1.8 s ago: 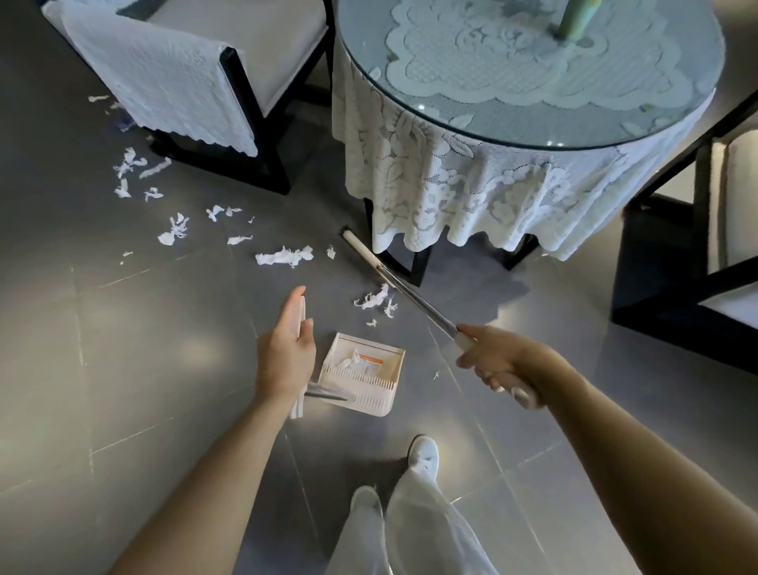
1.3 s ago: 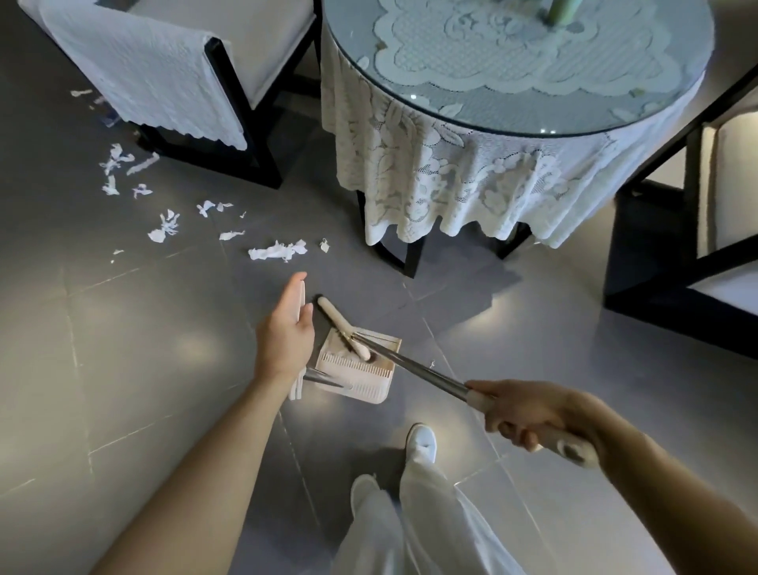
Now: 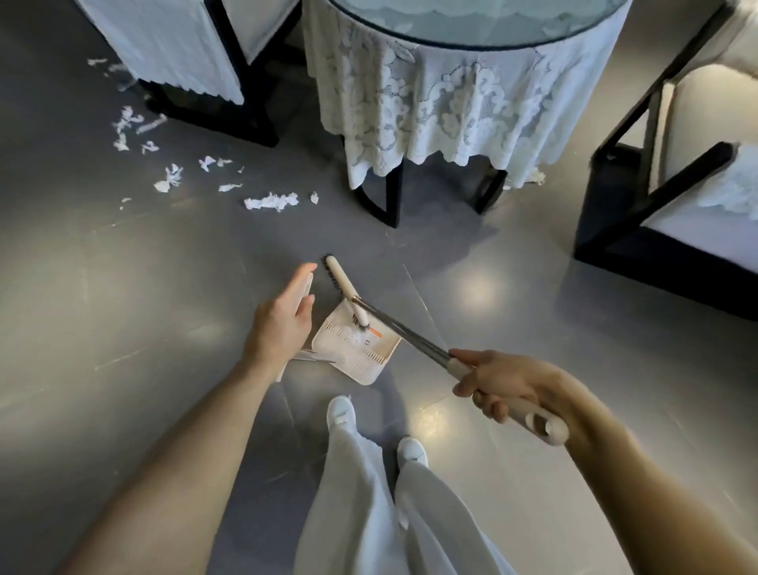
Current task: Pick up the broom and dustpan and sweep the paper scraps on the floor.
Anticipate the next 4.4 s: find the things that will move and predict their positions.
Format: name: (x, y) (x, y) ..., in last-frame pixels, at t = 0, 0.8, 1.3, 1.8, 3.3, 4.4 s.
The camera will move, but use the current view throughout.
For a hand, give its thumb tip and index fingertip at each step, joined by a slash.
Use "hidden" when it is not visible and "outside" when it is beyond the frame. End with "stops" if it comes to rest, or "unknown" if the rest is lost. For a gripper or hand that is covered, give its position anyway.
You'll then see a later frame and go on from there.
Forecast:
broom with metal pole and beige head: (417, 341) (164, 502) outside outside (225, 109) (184, 69)
beige long-handled dustpan: (355, 344) outside outside outside (113, 131) (125, 81)
left hand: (307, 297)/(314, 267) outside outside outside (59, 104)/(58, 84) (68, 79)/(56, 55)
right hand: (458, 389)/(442, 354) (213, 529)/(207, 489) outside outside (239, 142)/(246, 137) (217, 81)/(207, 81)

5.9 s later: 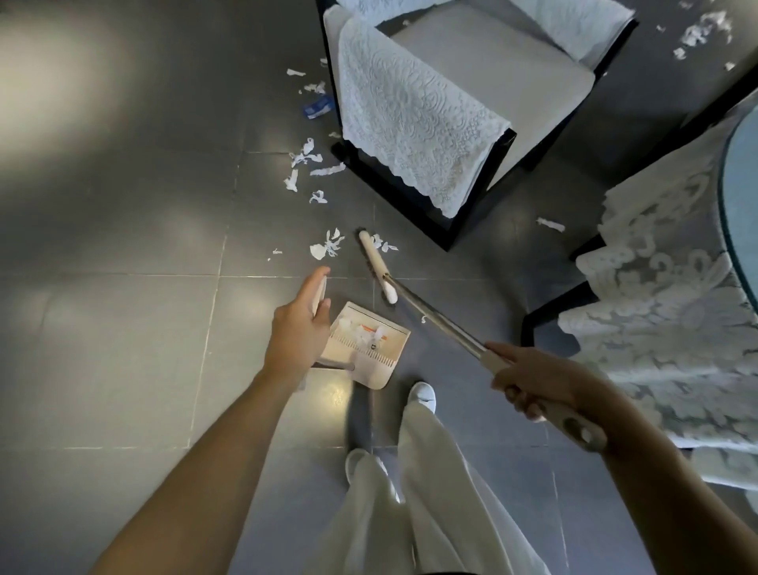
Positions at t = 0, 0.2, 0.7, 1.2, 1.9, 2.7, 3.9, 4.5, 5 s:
broom with metal pole and beige head: (444, 322) (466, 297) (454, 368) (459, 370) (422, 343) (427, 212) (329, 195) (257, 180) (259, 167)
beige long-handled dustpan: (365, 346) (366, 346) (370, 355) (353, 389) (349, 341) (375, 203) (267, 201) (187, 211) (180, 183)
long crumpled white paper scrap: (367, 334) (362, 338) (366, 344) (351, 363) hidden hidden hidden hidden hidden
left hand: (322, 297)/(325, 268) (328, 295)/(334, 266) (344, 294)/(353, 266) (322, 329)/(330, 303) (293, 288)/(294, 262) (328, 159)/(322, 138) (221, 153)/(209, 129) (121, 179)/(112, 156) (128, 151)/(119, 128)
right hand: (490, 379)/(476, 356) (501, 349)/(493, 333) (475, 435)/(472, 406) (500, 452)/(488, 400) (470, 413)/(452, 369) (472, 241)/(448, 230) (388, 205)/(364, 202) (304, 199)/(299, 203) (317, 178)/(295, 170)

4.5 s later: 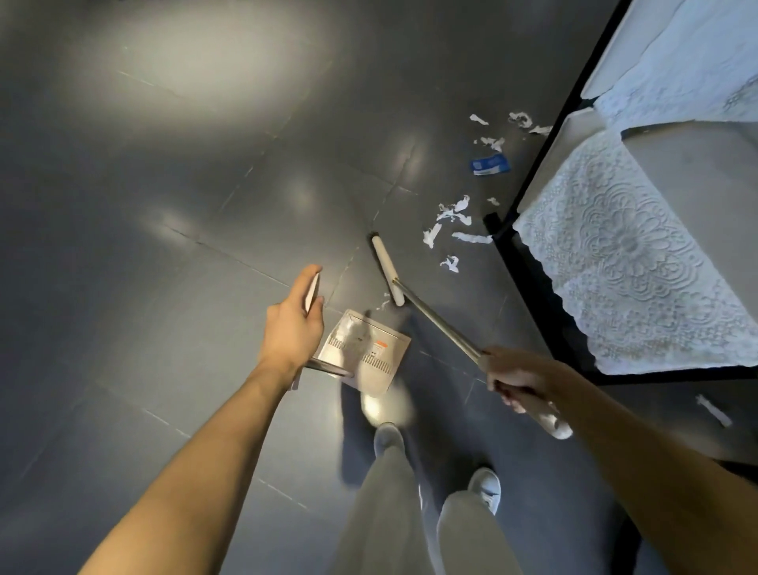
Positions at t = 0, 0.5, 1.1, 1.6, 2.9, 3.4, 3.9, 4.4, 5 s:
broom with metal pole and beige head: (444, 326) (459, 326) (547, 207) (539, 211) (483, 119) (540, 93) (469, 94) (434, 82) (392, 102)
beige long-handled dustpan: (365, 353) (370, 316) (458, 222) (483, 181) (420, 93) (454, 67) (438, 66) (355, 69) (339, 73)
cluster of torn white paper strips: (452, 222) (452, 222) (452, 222) (484, 156) (419, 74) (455, 52) (407, 54) (355, 56) (397, 34)
left hand: (316, 294)/(317, 265) (332, 262)/(335, 234) (437, 171)/(436, 142) (457, 119)/(456, 98) (410, 46)/(417, 26) (448, 17)/(455, 2) (435, 17)/(447, 0) (334, 24)/(343, 5) (330, 15)/outside
right hand: (494, 383)/(484, 379) (534, 391)/(500, 349) (588, 255)/(572, 233) (595, 257)/(566, 234) (514, 160)/(510, 143) (541, 125)/(537, 125) (487, 123)/(487, 116) (442, 112)/(449, 109) (412, 128)/(415, 125)

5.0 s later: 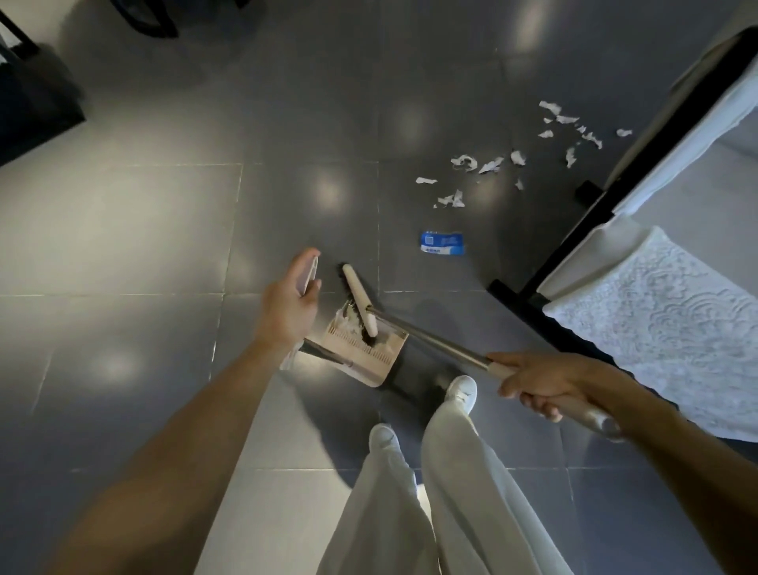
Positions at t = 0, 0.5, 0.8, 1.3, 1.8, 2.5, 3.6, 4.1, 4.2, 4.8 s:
broom with metal pole and beige head: (441, 343) (539, 203) (525, 206) (542, 149) (495, 126) (516, 60) (468, 80) (562, 53) (577, 48) (554, 59)
beige long-handled dustpan: (364, 346) (435, 231) (454, 192) (454, 132) (432, 82) (429, 50) (412, 43) (474, 26) (485, 28) (521, 13)
blue wrapper: (442, 243) (442, 243) (430, 241) (420, 224) (423, 210) (420, 195) hidden (447, 176) (450, 181) (465, 173)
cluster of torn white paper strips: (406, 270) (419, 225) (436, 190) (438, 136) (424, 87) hidden hidden hidden hidden hidden
curled white paper scraps: (476, 164) (476, 164) (476, 164) (476, 164) (476, 164) (491, 21) hidden hidden hidden hidden
small white paper wad: (518, 158) (518, 158) (518, 158) (518, 158) (518, 158) (518, 158) (518, 158) (518, 158) (545, 8) hidden
left hand: (316, 277)/(315, 251) (393, 175)/(392, 154) (417, 130)/(416, 110) (422, 75)/(422, 55) (409, 21)/(416, 2) outside outside outside outside outside
right hand: (504, 396)/(482, 360) (559, 247)/(557, 221) (564, 242)/(555, 224) (578, 188)/(573, 170) (510, 155)/(513, 153) (540, 87)/(542, 77) (499, 96)/(499, 95) (574, 77)/(582, 71) (588, 74)/(597, 69) (572, 79)/(566, 79)

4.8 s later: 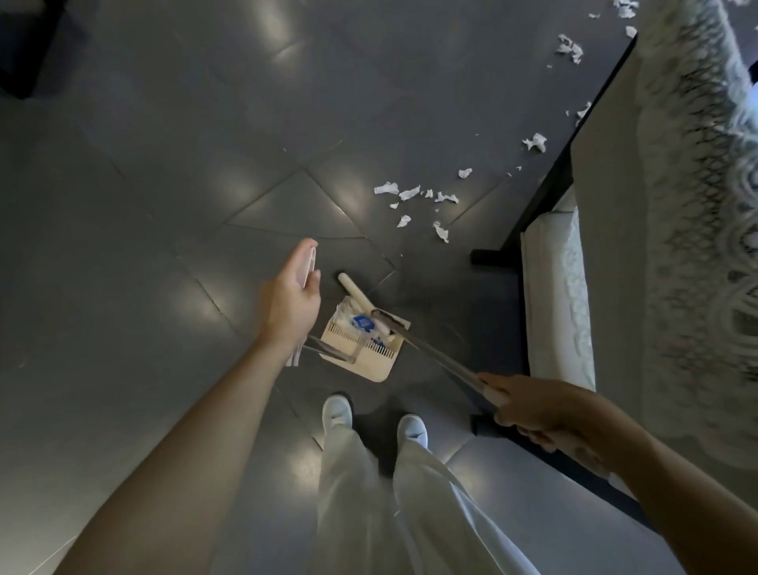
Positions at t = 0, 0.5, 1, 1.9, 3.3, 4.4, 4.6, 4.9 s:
broom with metal pole and beige head: (441, 358) (429, 307) (399, 258) (463, 168) (431, 144) (349, 96) (334, 106) (310, 121)
beige long-handled dustpan: (365, 341) (325, 287) (295, 265) (352, 169) (327, 108) (249, 95) (248, 90) (251, 88)
blue wrapper: (364, 324) (329, 272) (298, 251) (356, 159) (333, 99) (253, 86) (253, 81) (253, 79)
small twisted white paper scrap: (441, 231) (441, 231) (441, 231) (441, 231) (441, 231) (441, 231) (292, 82) hidden
left hand: (315, 270)/(313, 243) (279, 236)/(284, 213) (263, 186)/(269, 161) (318, 108)/(324, 87) (332, 55)/(344, 36) (231, 42)/(238, 22) (232, 29)/(236, 9) (238, 26)/(243, 7)
right hand: (500, 417)/(474, 376) (473, 381)/(467, 330) (418, 310)/(421, 279) (475, 216)/(486, 191) (432, 183)/(445, 167) (360, 126)/(370, 111) (351, 134)/(352, 123) (326, 147)/(329, 139)

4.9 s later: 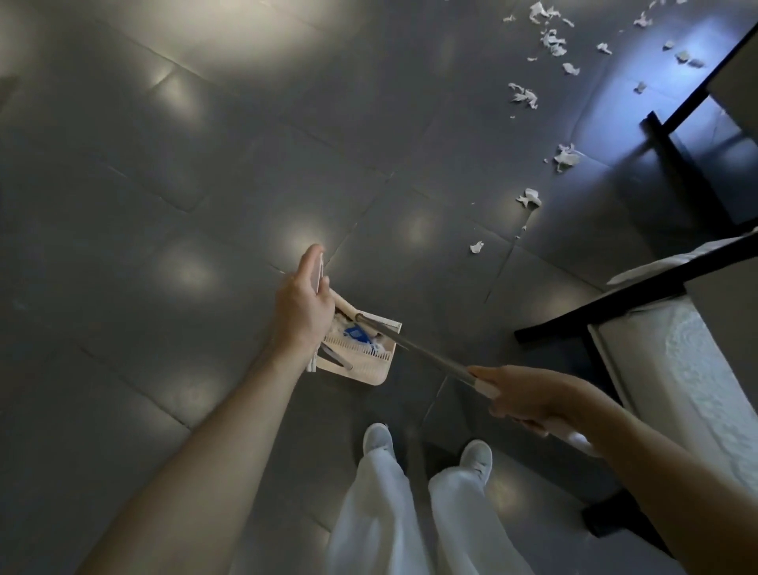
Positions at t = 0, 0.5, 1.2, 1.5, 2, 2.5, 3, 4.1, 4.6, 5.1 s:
broom with metal pole and beige head: (432, 357) (420, 317) (351, 373) (392, 346) (460, 342) (479, 344) (604, 217) (608, 134) (543, 126) (620, 80)
beige long-handled dustpan: (359, 347) (328, 363) (284, 392) (303, 370) (361, 364) (397, 334) (512, 210) (541, 121) (510, 85) (553, 49)
blue wrapper: (358, 334) (325, 351) (284, 379) (305, 359) (366, 355) (400, 329) (516, 203) (546, 115) (550, 78) (555, 45)
left hand: (322, 276)/(319, 249) (278, 313)/(274, 285) (217, 343)/(213, 314) (243, 335)/(241, 305) (324, 306)/(329, 275) (363, 273)/(368, 244) (484, 163)/(492, 140) (515, 67)/(524, 49) (514, 33)/(524, 15) (546, 7)/outside
right hand: (486, 406)/(463, 373) (475, 364)/(448, 323) (407, 407)/(388, 379) (454, 401)/(428, 354) (505, 397)/(483, 355) (541, 413)/(512, 363) (635, 267)/(626, 236) (646, 179)/(628, 156) (583, 156)/(561, 141) (655, 113)/(640, 99)

